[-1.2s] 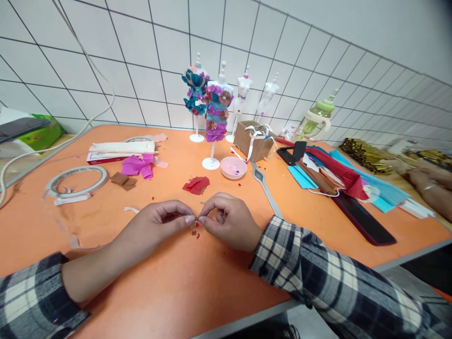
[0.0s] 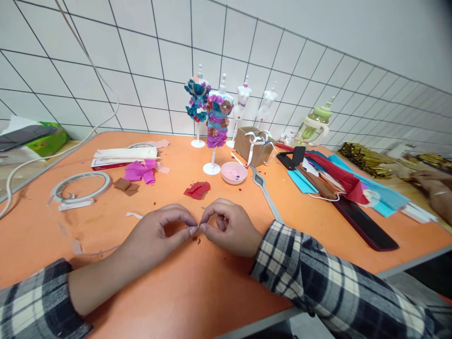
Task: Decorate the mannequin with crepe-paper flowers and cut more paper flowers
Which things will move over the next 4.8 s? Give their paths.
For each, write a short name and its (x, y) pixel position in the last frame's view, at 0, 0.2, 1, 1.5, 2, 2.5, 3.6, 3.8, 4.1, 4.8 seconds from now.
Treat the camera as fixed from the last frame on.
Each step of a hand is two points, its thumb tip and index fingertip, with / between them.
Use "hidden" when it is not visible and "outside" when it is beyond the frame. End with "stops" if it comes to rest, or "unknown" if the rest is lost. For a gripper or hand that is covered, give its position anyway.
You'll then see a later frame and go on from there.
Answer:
small red and brown paper flower: (198, 230) (197, 231) (199, 228) (198, 235) (199, 233) (199, 237) (201, 237) (202, 238) (201, 240) (201, 228)
left hand: (198, 228)/(196, 233) (199, 230)/(198, 237) (197, 232)/(195, 239) (197, 233)/(194, 240) (198, 231)/(195, 238) (196, 234)/(194, 241) (199, 235)/(197, 243) (200, 236)/(197, 244) (200, 235)/(197, 245) (201, 229)/(203, 227)
right hand: (202, 229)/(202, 225) (200, 228)/(198, 229) (204, 225)/(197, 225) (203, 230)/(198, 229) (204, 225)/(201, 224) (203, 233)/(201, 234) (211, 222)/(199, 224) (207, 232)/(202, 236) (205, 238)/(199, 234) (204, 229)/(206, 226)

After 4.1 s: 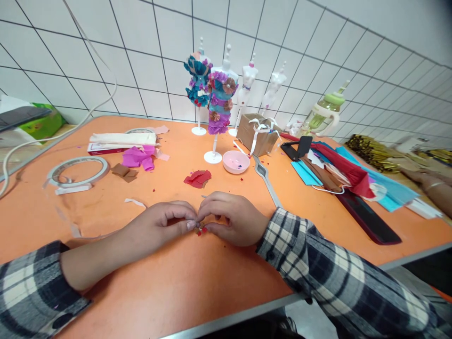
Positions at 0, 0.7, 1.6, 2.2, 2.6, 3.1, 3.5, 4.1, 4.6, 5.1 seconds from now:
small red and brown paper flower: (201, 228) (200, 215) (201, 213) (198, 214) (197, 205) (199, 222) (200, 228) (199, 217) (198, 229) (195, 233)
left hand: (199, 223)/(196, 233) (201, 217)/(202, 215) (200, 214)/(201, 212) (200, 218)/(198, 222) (198, 212)/(195, 208) (198, 225)/(199, 228) (197, 230)/(199, 234) (198, 220)/(199, 225) (198, 226)/(195, 239) (200, 230)/(197, 243)
right hand: (204, 226)/(198, 222) (204, 217)/(206, 214) (204, 215)/(203, 214) (204, 215)/(203, 213) (209, 211)/(208, 210) (202, 223)/(205, 225) (203, 229)/(205, 231) (206, 220)/(203, 210) (200, 231)/(197, 223) (198, 237)/(196, 238)

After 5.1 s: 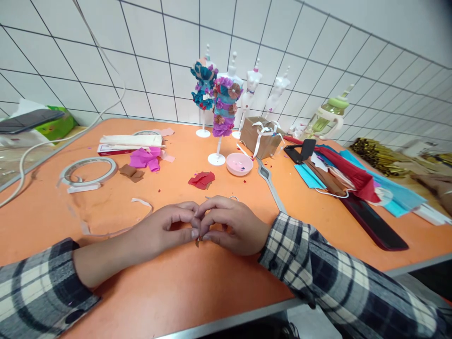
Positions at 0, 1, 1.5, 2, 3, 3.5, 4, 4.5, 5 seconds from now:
small red and brown paper flower: (199, 233) (202, 223) (201, 225) (203, 217) (204, 223) (203, 221) (203, 221) (202, 221) (201, 224)
left hand: (204, 230)/(201, 243) (200, 218)/(199, 226) (199, 218)/(196, 226) (203, 217)/(201, 224) (203, 222)/(200, 229) (203, 220)/(204, 224) (202, 217)/(200, 224) (199, 217)/(197, 224) (200, 213)/(206, 210)
right hand: (202, 237)/(201, 238) (205, 222)/(206, 221) (204, 225)/(206, 224) (206, 221)/(208, 220) (208, 215)/(206, 214) (207, 222)/(207, 221) (208, 221)/(207, 222) (207, 222)/(207, 221) (208, 224)/(209, 225)

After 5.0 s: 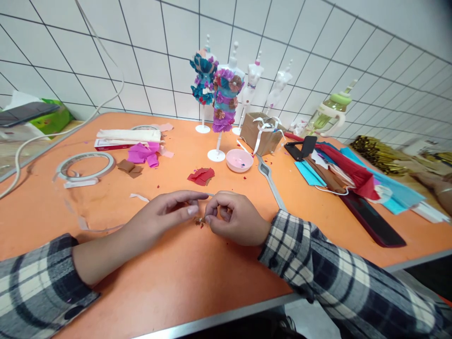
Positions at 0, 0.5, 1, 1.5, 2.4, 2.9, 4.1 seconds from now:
small red and brown paper flower: (201, 220) (201, 207) (200, 214) (201, 216) (203, 213) (203, 214) (228, 176)
left hand: (199, 209)/(206, 206) (204, 210)/(200, 219) (205, 217)/(198, 223) (204, 218)/(199, 224) (206, 218)/(199, 223) (206, 216)/(203, 224) (194, 208)/(196, 212)
right hand: (207, 220)/(208, 221) (208, 212)/(208, 210) (204, 218)/(206, 219) (209, 216)/(208, 216) (206, 216)/(207, 217) (205, 215)/(206, 209) (229, 179)/(225, 178)

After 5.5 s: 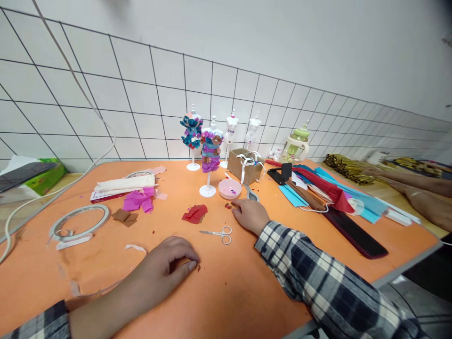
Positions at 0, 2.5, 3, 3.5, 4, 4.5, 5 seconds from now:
roll of white double-sided tape: (81, 222) hidden (160, 232) (164, 234) (172, 232) (175, 238) (184, 251)
tiny brown and red paper scraps: (198, 267) (198, 267) (187, 259) hidden hidden hidden hidden
right hand: (234, 209)/(232, 205) (206, 266)/(193, 255) (186, 263)/(184, 261) (239, 168)/(238, 176) (260, 158)/(260, 153) (201, 252)/(191, 244) (191, 267)/(187, 263)

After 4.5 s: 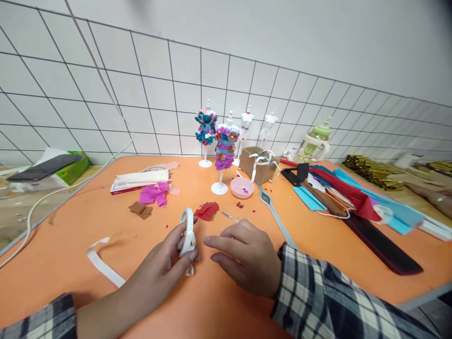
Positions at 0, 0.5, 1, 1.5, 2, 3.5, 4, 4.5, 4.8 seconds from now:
roll of white double-sided tape: (188, 234) (198, 249) (199, 245) (190, 230) (198, 245) (179, 257) (167, 239) (156, 222) (152, 221)
small silver scissors: (232, 218) (232, 218) (232, 218) (232, 218) (232, 218) (239, 224) (239, 220) hidden hidden
left hand: (191, 249)/(196, 226) (210, 268)/(212, 236) (205, 262)/(204, 272) (187, 252)/(203, 239) (203, 265)/(207, 266) (183, 278)/(180, 284) unknown
right hand: (215, 251)/(205, 242) (205, 265)/(201, 261) (214, 250)/(213, 251) (217, 231)/(228, 257) (216, 254)/(213, 259) (244, 221)/(242, 225) (245, 220)/(243, 215) (206, 242)/(208, 224) (209, 239)/(206, 225)

